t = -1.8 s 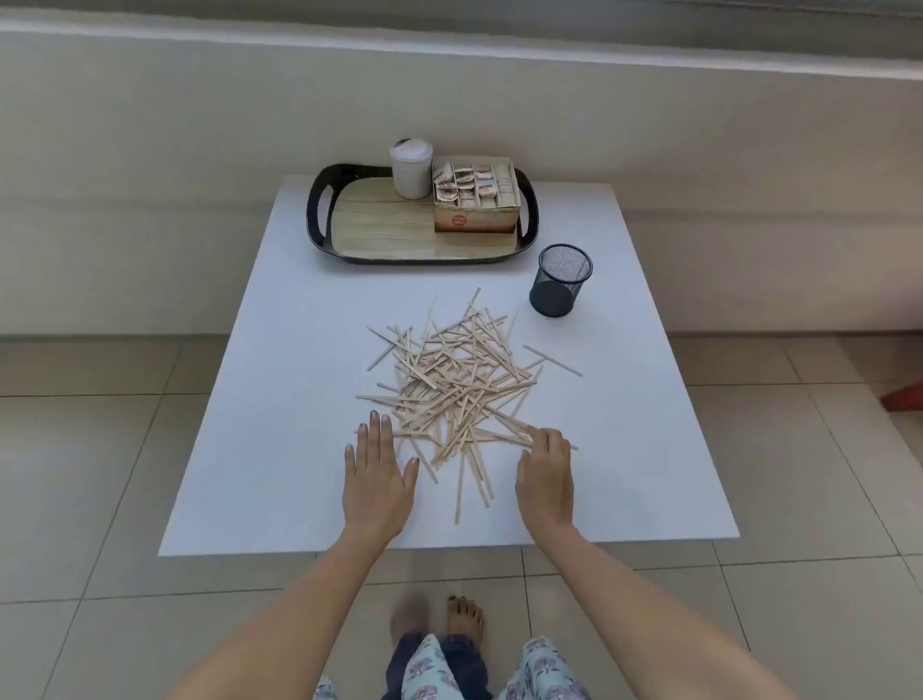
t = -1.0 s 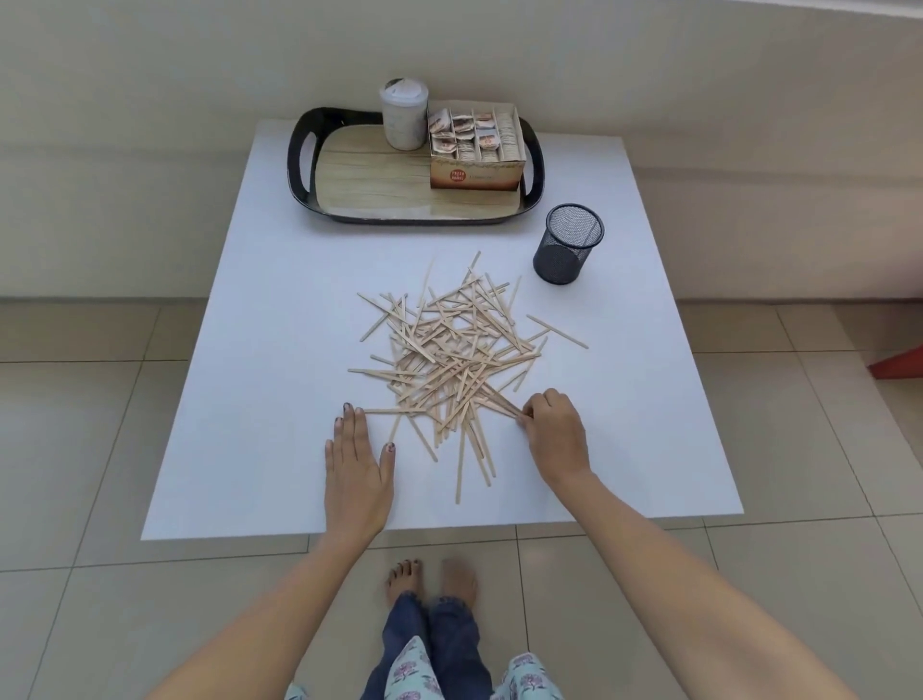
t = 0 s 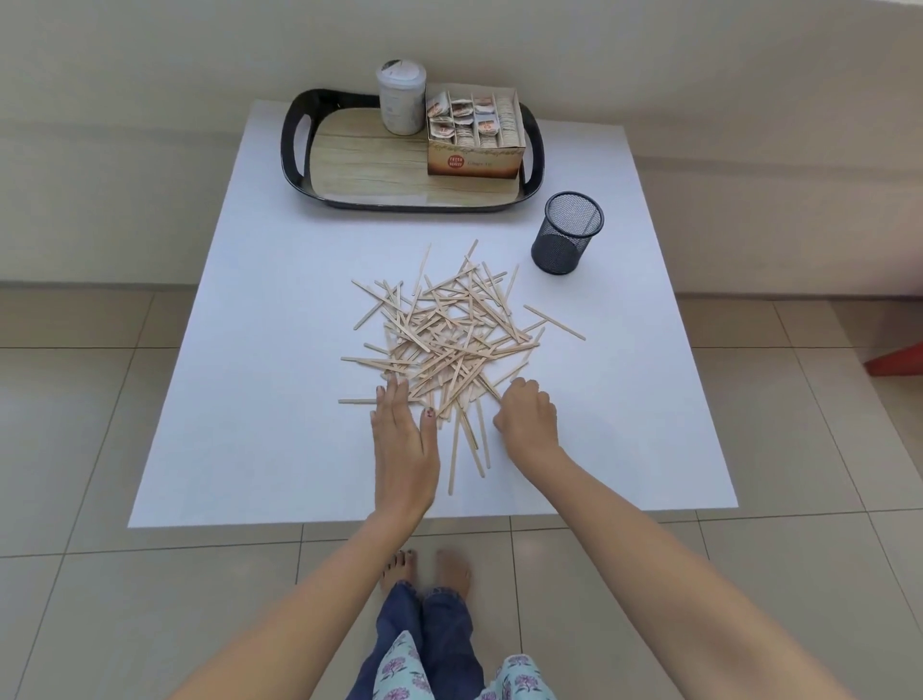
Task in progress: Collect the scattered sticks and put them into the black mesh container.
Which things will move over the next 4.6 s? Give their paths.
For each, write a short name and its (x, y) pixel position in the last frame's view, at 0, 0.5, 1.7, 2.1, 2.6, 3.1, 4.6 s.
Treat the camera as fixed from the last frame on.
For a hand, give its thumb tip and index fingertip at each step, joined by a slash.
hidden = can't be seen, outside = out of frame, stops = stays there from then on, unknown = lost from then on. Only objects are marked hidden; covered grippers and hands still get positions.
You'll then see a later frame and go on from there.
bundle of wooden sticks: (499, 400) (499, 394) (513, 348) (517, 342) (510, 410) (493, 401) (502, 398)
left hand: (425, 410)/(403, 377) (447, 402)/(431, 376) (505, 358)/(522, 343) (498, 351)/(503, 318) (446, 391)/(465, 383) (446, 395)/(467, 395) (409, 405)/(435, 410)
right hand: (519, 409)/(511, 404) (519, 401)/(509, 397) (494, 355)/(475, 358) (512, 360)/(500, 358) (512, 427)/(512, 442) (502, 416)/(494, 415) (491, 414)/(494, 419)

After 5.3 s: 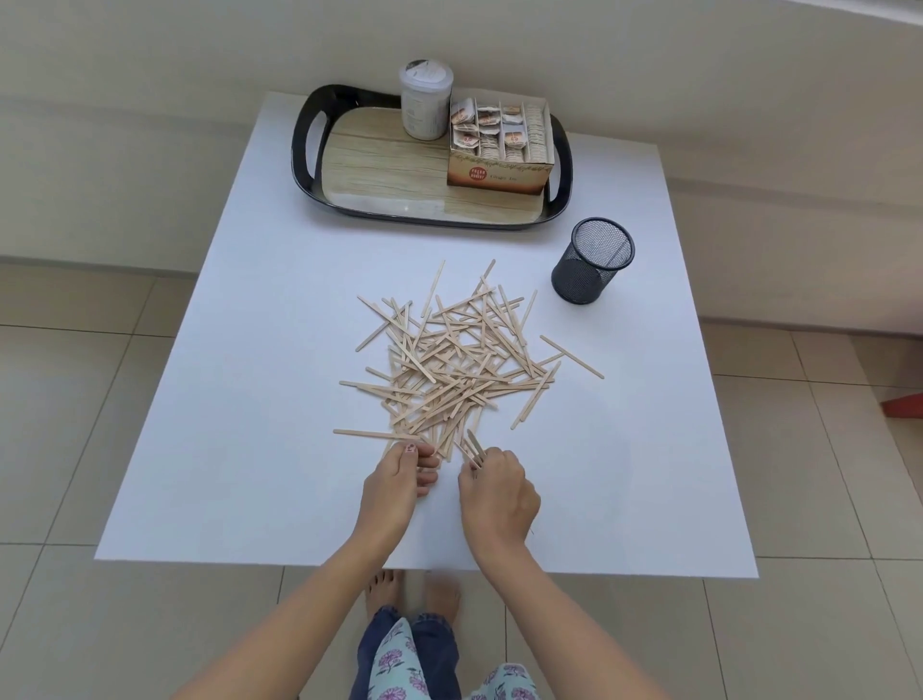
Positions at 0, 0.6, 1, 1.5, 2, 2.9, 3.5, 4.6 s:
bundle of wooden sticks: (476, 456) (497, 433) (542, 450) (553, 359) (527, 366) (520, 372) (569, 342) (565, 352)
left hand: (406, 450)/(432, 453) (418, 441)/(443, 449) (433, 432)/(458, 438) (471, 402)/(487, 397) (493, 421)/(476, 369) (490, 408)/(477, 366) (519, 335)/(526, 316) (512, 343)/(543, 335)
right hand: (478, 458)/(484, 468) (503, 447)/(506, 440) (534, 439)/(521, 441) (526, 371)/(550, 374) (519, 375)/(529, 374) (529, 378)/(533, 381) (565, 349)/(552, 342) (551, 349)/(544, 363)

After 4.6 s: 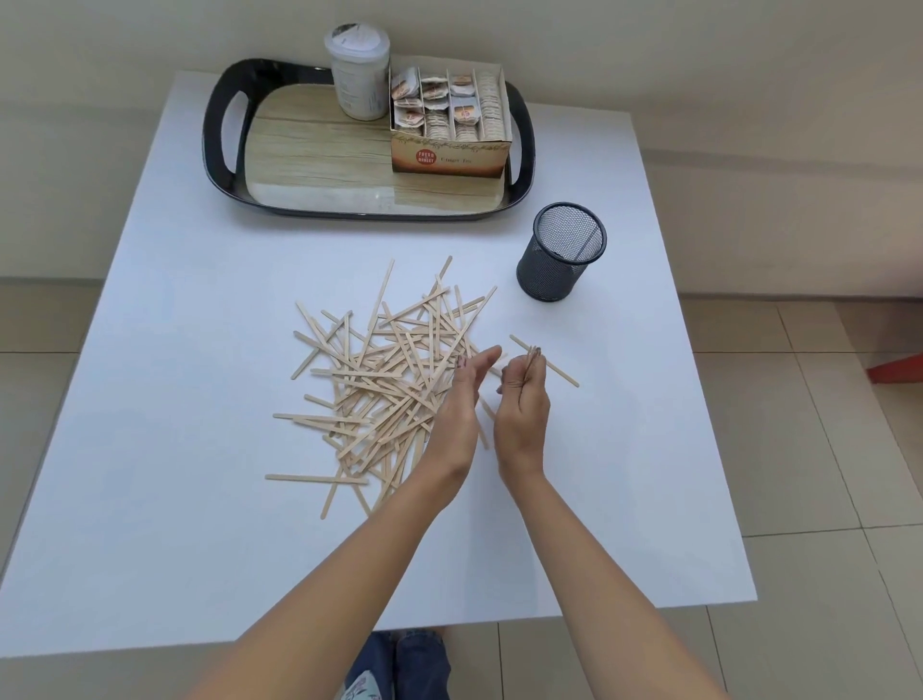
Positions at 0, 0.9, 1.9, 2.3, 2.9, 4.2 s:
bundle of wooden sticks: (531, 364) (493, 344) (585, 199) (564, 237) (545, 248) (555, 251)
left hand: (465, 361)/(503, 347) (462, 369)/(471, 392) (434, 368)/(437, 338) (438, 386)/(441, 356) (437, 396)/(448, 373) (382, 430)/(387, 401)
right hand: (515, 361)/(507, 378) (496, 325)/(504, 307) (630, 191)/(611, 174) (588, 223)/(574, 221) (541, 237)/(552, 253) (525, 356)/(528, 359)

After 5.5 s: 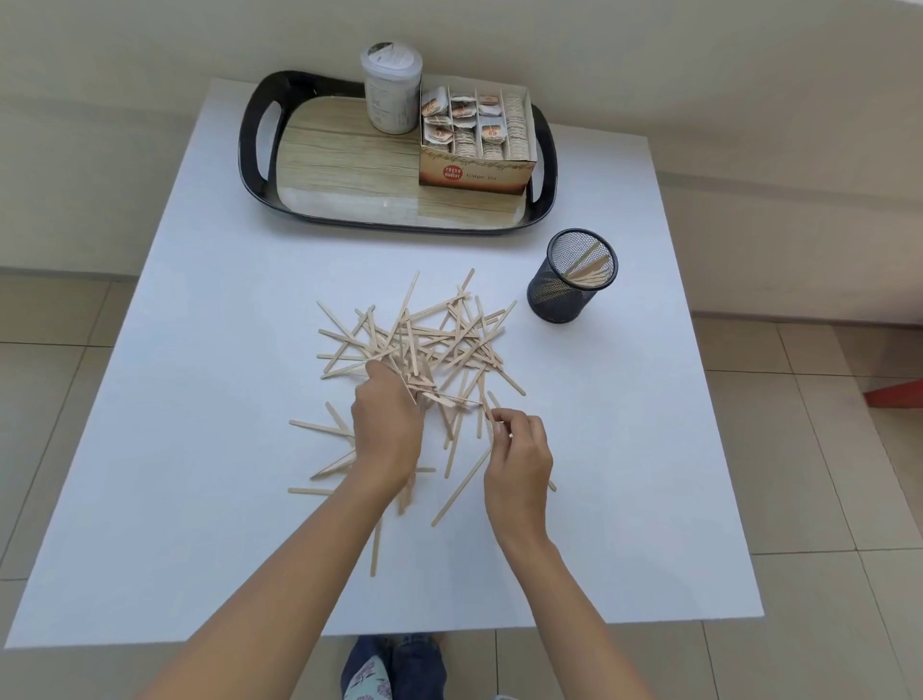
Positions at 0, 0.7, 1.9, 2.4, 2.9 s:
bundle of wooden sticks: (408, 393) (416, 405) (458, 344) (449, 369) (488, 354)
left hand: (391, 399)/(389, 380) (406, 394)/(385, 376) (415, 370)/(432, 339) (427, 364)/(454, 343) (412, 371)/(443, 348)
right hand: (507, 424)/(491, 412) (414, 388)/(431, 375) (454, 362)/(441, 358) (438, 377)/(433, 372) (472, 355)/(475, 355)

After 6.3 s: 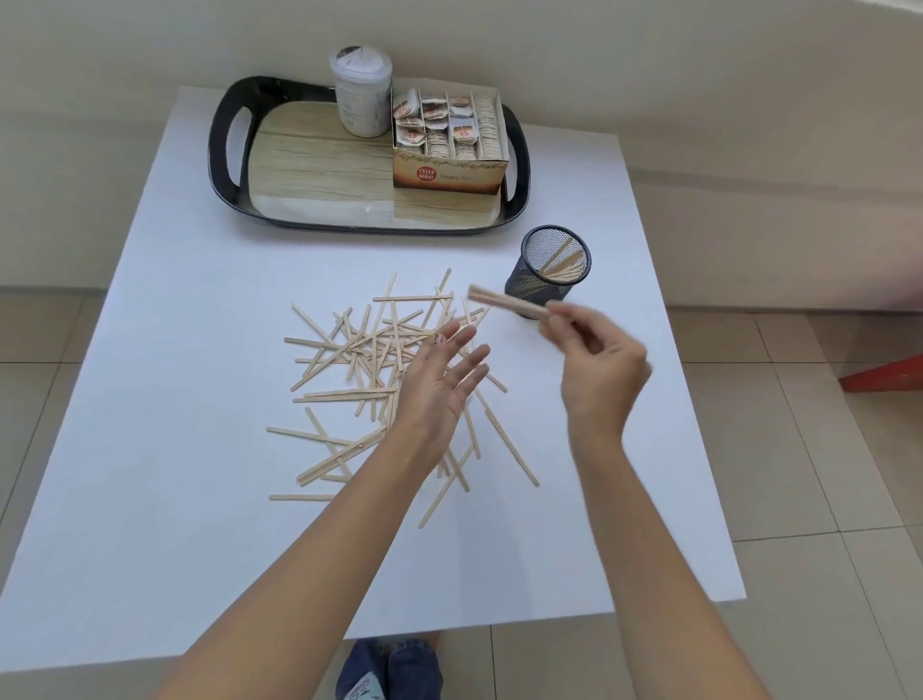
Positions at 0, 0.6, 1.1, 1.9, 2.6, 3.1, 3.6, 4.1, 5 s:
bundle of wooden sticks: (522, 307) (561, 262) (550, 268) (543, 269) (555, 279) stops
bundle of wooden sticks: hidden hidden hidden (481, 415) (492, 434) (482, 443) (438, 447) (392, 444) (417, 430)
left hand: (445, 335)/(461, 325) (423, 401)/(446, 392) (420, 404)/(445, 395) (415, 416)/(439, 405) (382, 463)/(368, 432) (361, 479)/(335, 440) (335, 466)/(336, 443) (354, 446)/(359, 415) (338, 442)/(355, 422)
right hand: (556, 318)/(554, 304) (590, 252)/(567, 249) (564, 256)/(545, 253) (566, 247)/(553, 255) (490, 445)/(502, 439) (500, 449)/(498, 452) (437, 462)/(455, 447) (387, 451)/(423, 433) (431, 435)/(439, 430)

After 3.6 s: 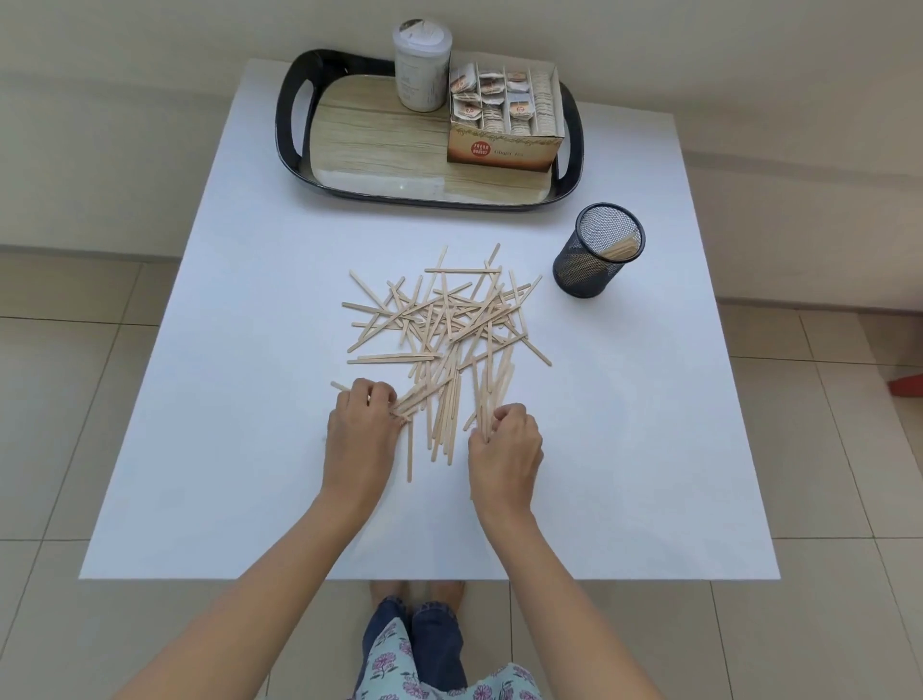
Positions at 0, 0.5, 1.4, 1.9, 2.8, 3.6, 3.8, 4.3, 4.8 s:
bundle of wooden sticks: (486, 411) (443, 406) (466, 395) (487, 352) (500, 361) (521, 373) (519, 383) (518, 387) (524, 381)
left hand: (387, 424)/(389, 403) (407, 406)/(411, 378) (393, 401)/(409, 383) (432, 377)/(448, 359) (489, 370)/(512, 315) (470, 385)/(489, 336) (467, 395)/(490, 347) (462, 410)/(490, 367) (495, 401)/(511, 395)
right hand: (482, 427)/(500, 414) (437, 413)/(469, 400) (477, 401)/(485, 398) (500, 386)/(491, 384) (481, 365)/(484, 359) (501, 351)/(510, 361) (508, 350)/(499, 391) (496, 346)/(501, 399) (517, 338)/(522, 393)

